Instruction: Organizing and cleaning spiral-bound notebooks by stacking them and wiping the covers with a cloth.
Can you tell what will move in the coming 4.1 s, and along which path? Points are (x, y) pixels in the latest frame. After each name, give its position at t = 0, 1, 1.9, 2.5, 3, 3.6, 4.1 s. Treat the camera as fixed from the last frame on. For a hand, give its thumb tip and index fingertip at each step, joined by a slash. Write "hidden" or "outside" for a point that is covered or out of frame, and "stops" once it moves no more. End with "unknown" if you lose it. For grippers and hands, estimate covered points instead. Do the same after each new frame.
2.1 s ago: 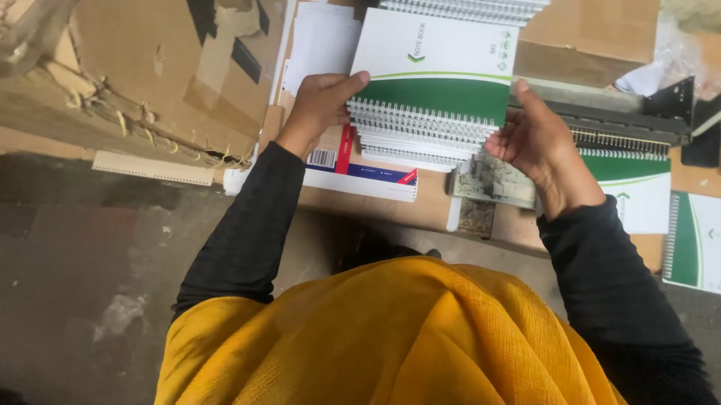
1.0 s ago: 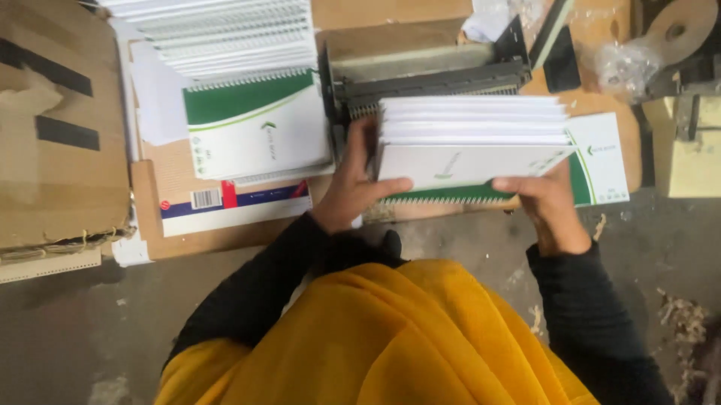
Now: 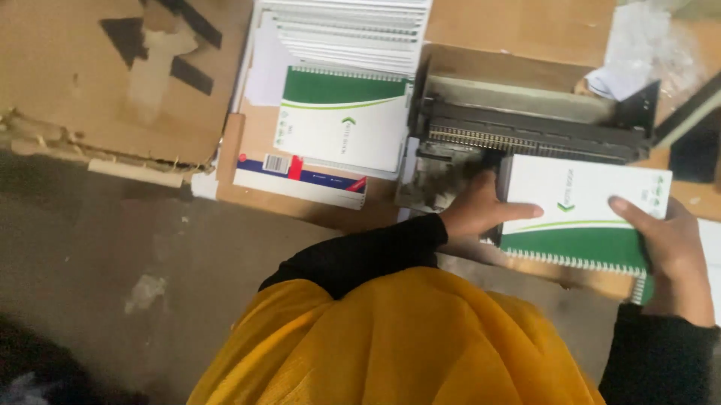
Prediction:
stack of green and white spiral notebooks: (580, 211) (560, 202) stops
stack of green and white spiral notebooks: (342, 119) (337, 114) (333, 120) (318, 120) (337, 118) (314, 179) (595, 193)
left hand: (539, 214)/(506, 198) (279, 92)/(271, 96) (284, 100)/(273, 103) (265, 107)/(252, 110) (286, 104)/(275, 103) (255, 165)/(265, 164) (475, 212)/(486, 133)
right hand: (612, 201)/(628, 195) (400, 135)/(401, 126) (369, 130)/(378, 134) (361, 151)/(364, 132) (379, 127)/(385, 126) (346, 188)/(371, 175) (577, 238)/(623, 202)

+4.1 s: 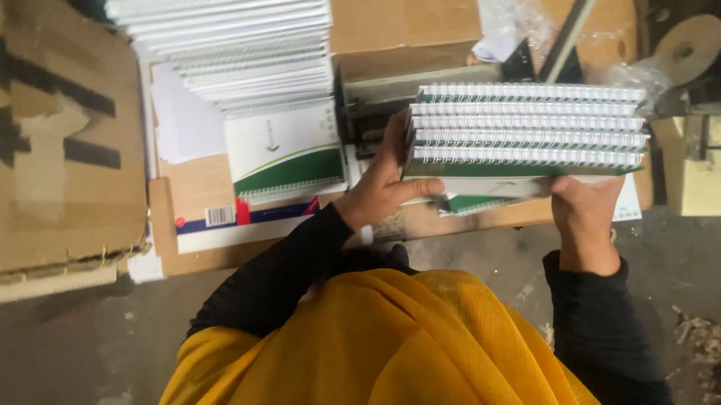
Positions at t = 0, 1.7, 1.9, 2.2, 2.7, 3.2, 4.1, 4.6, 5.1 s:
stack of green and white spiral notebooks: (284, 152) (284, 152) (284, 152) (286, 147) (292, 144) (279, 155) (262, 227) (275, 225) (222, 253)
left hand: (443, 184)/(427, 112) (429, 142)/(394, 149) (272, 158)/(249, 157) (247, 164)/(241, 167) (247, 162)/(243, 168) (233, 180)/(227, 169) (240, 263)/(199, 199) (242, 257)/(222, 210) (202, 267)/(174, 230)

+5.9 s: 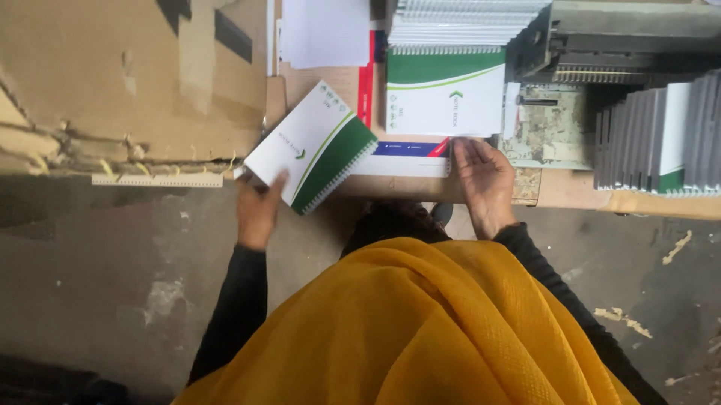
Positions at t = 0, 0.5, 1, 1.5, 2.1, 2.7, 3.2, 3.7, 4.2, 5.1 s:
stack of green and white spiral notebooks: (444, 91) (453, 91) (455, 122) (547, 141) (555, 138) (546, 130) (466, 117) (449, 103) stops
left hand: (295, 169)/(256, 169) (420, 95)/(390, 84) (457, 90)/(423, 97) (498, 159)/(494, 91) (509, 158)/(509, 77) (500, 154)/(497, 106) (452, 125)/(425, 96) (464, 83)/(405, 100) (450, 94)/(401, 95) (417, 110)/(370, 81)
right hand: (483, 150)/(478, 144) (495, 120)/(484, 136) (469, 164)/(465, 161) (553, 189)/(607, 157) (548, 174)/(625, 121) (525, 172)/(548, 158) (499, 141)/(514, 131) (482, 134)/(476, 137) (483, 128)/(477, 134) (402, 185)/(402, 175)

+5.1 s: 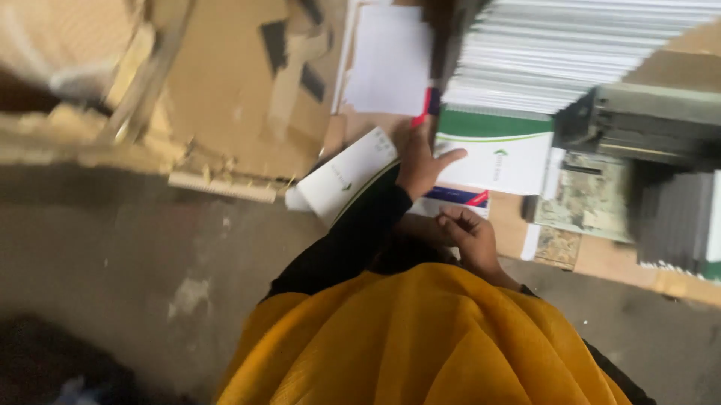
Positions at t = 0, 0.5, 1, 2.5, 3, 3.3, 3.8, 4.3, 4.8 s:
stack of green and white spiral notebooks: (349, 178) (355, 182) (348, 228) (494, 196) (509, 137) stops
left hand: (467, 152)/(428, 122) (329, 211)/(336, 213) (330, 252)/(327, 238) (447, 220)/(431, 172) (476, 155)/(456, 143) (477, 151)/(466, 138) (477, 153)/(462, 139) (474, 153)/(458, 140) (473, 151)/(464, 143)
right hand: (442, 218)/(443, 209) (368, 167)/(387, 148) (384, 223)/(402, 200) (526, 218)/(555, 188) (555, 160)/(559, 155) (558, 158)/(564, 154) (556, 160)/(560, 158) (552, 159)/(557, 157) (551, 158)/(566, 156)

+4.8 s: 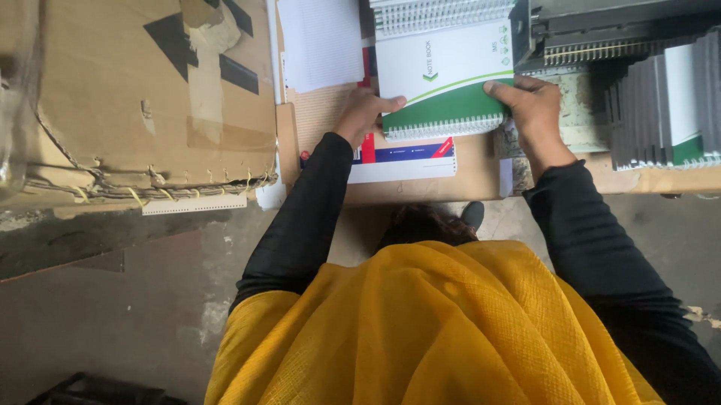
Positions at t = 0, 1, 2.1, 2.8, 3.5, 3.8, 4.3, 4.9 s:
stack of green and white spiral notebooks: (710, 90) (710, 90) outside outside (449, 172) (444, 181) (443, 182) (448, 68)
left hand: (407, 101)/(401, 96) (701, 132)/(679, 109) outside outside (416, 204)/(393, 162) (392, 209)/(386, 163) (402, 208)/(382, 164) (402, 102)/(394, 87)
right hand: (488, 85)/(506, 79) outside outside outside (491, 195)/(512, 144) (469, 196)/(492, 149) (473, 198)/(492, 159) (498, 74)/(508, 55)

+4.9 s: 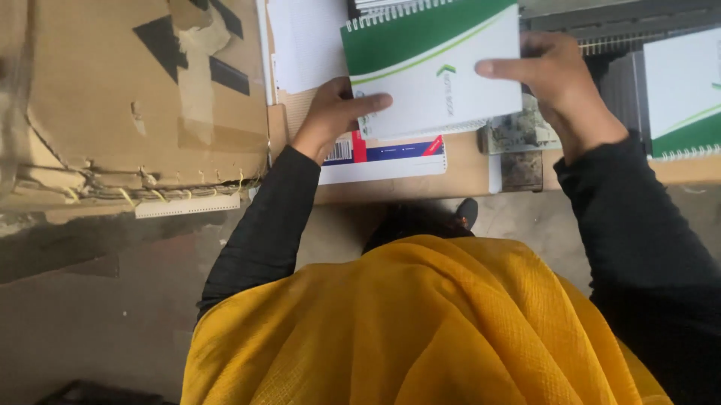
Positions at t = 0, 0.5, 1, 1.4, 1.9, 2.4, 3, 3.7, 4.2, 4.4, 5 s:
stack of green and white spiral notebooks: (689, 96) (689, 96) (689, 96) (689, 96) (689, 96) (689, 96) (687, 94) (708, 96) (625, 186) (581, 183) (534, 125)
left hand: (389, 101)/(382, 87) (395, 91)/(385, 82) (395, 93)/(387, 84) (395, 93)/(391, 86) (397, 91)/(394, 82) (389, 90)/(335, 57) (698, 106)/(664, 109) outside/(683, 110) (597, 192)/(572, 135) (517, 217)/(505, 157) (406, 198)/(389, 119)
right hand: (481, 72)/(491, 54) (479, 66)/(500, 59) (476, 71)/(485, 61) (478, 70)/(480, 64) (474, 71)/(493, 57) (523, 87)/(558, 45) outside outside (716, 196)/(712, 150) (627, 212)/(649, 151) (562, 183)/(614, 98)

